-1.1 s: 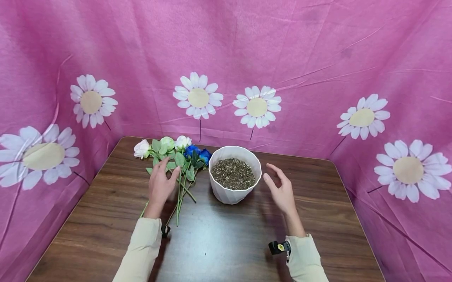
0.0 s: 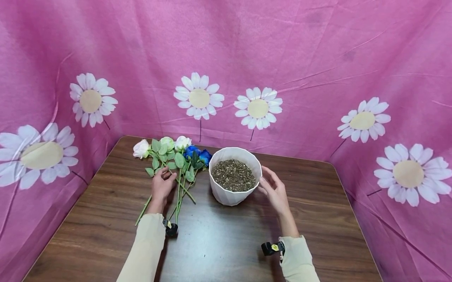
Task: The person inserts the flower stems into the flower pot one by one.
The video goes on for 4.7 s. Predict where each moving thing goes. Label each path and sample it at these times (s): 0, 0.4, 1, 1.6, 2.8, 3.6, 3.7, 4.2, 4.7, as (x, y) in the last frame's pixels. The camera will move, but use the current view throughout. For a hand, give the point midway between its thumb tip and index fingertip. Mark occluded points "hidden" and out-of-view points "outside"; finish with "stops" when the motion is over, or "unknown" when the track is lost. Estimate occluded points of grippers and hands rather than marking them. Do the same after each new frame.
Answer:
white rose: (181, 163) (181, 163) (180, 164) (180, 163) (171, 153) (166, 148) (166, 147) (164, 142) (161, 137)
left hand: (174, 172) (180, 178) (183, 182) (182, 178) (180, 167) (177, 160) (176, 159) (175, 154) (176, 144)

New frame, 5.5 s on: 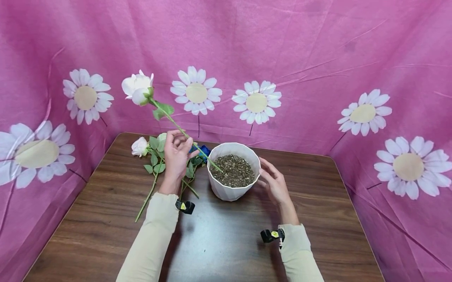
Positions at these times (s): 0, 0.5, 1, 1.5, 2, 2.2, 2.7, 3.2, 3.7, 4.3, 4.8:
white rose: (172, 120) (182, 113) (193, 112) (193, 115) (195, 115) (195, 115) (195, 115) (196, 116) (196, 118) (195, 119) (200, 116)
left hand: (191, 136) (202, 136) (209, 137) (210, 139) (212, 140) (212, 140) (212, 141) (213, 143) (215, 145) (214, 147) (205, 149)

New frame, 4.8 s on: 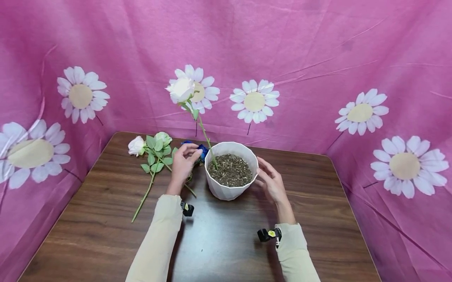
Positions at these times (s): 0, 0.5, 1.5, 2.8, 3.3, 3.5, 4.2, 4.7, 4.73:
pale pink rose: (159, 160) (159, 160) (159, 161) (157, 152) (156, 148) (155, 145) (154, 134) (156, 118) (156, 118)
left hand: (203, 149) (179, 154) (171, 166) (167, 158) (166, 152) (165, 150) (169, 141) (173, 131) (174, 131)

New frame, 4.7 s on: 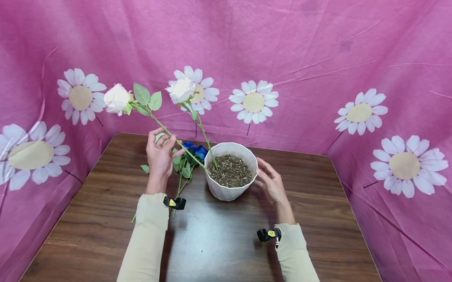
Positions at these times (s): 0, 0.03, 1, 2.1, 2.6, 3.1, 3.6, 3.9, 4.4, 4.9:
pale pink rose: (155, 119) (155, 119) (191, 99) (251, 120) (248, 118) (244, 118) (244, 121) (248, 123) (244, 120) (253, 123)
left hand: (172, 132) (173, 131) (203, 122) (246, 134) (242, 139) (238, 143) (236, 146) (236, 148) (236, 147) (229, 147)

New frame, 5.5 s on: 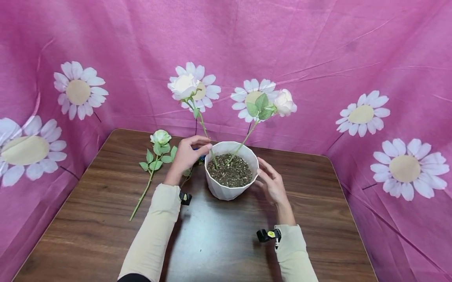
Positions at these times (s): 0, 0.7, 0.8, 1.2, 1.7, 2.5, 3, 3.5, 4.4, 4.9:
blue rose: (184, 161) (184, 161) (184, 161) (184, 161) (182, 166) (178, 164) (168, 155) (159, 146) (162, 137) (167, 129)
left hand: (215, 144) (185, 156) (184, 158) (183, 169) (183, 177) (181, 174) (175, 166) (168, 157) (169, 144) (177, 137)

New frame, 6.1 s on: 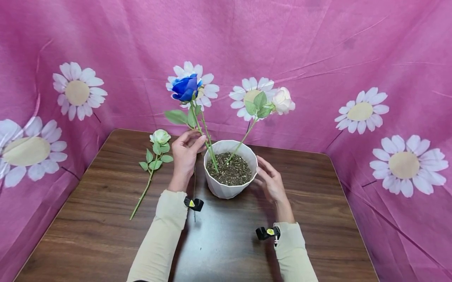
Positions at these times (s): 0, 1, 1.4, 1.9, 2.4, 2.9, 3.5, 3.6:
blue rose: (196, 121) (195, 128) (194, 128) (194, 130) (196, 132) stops
left hand: (206, 133) (206, 142) (205, 143) (205, 145) (208, 148) (209, 151) (205, 149) (198, 149)

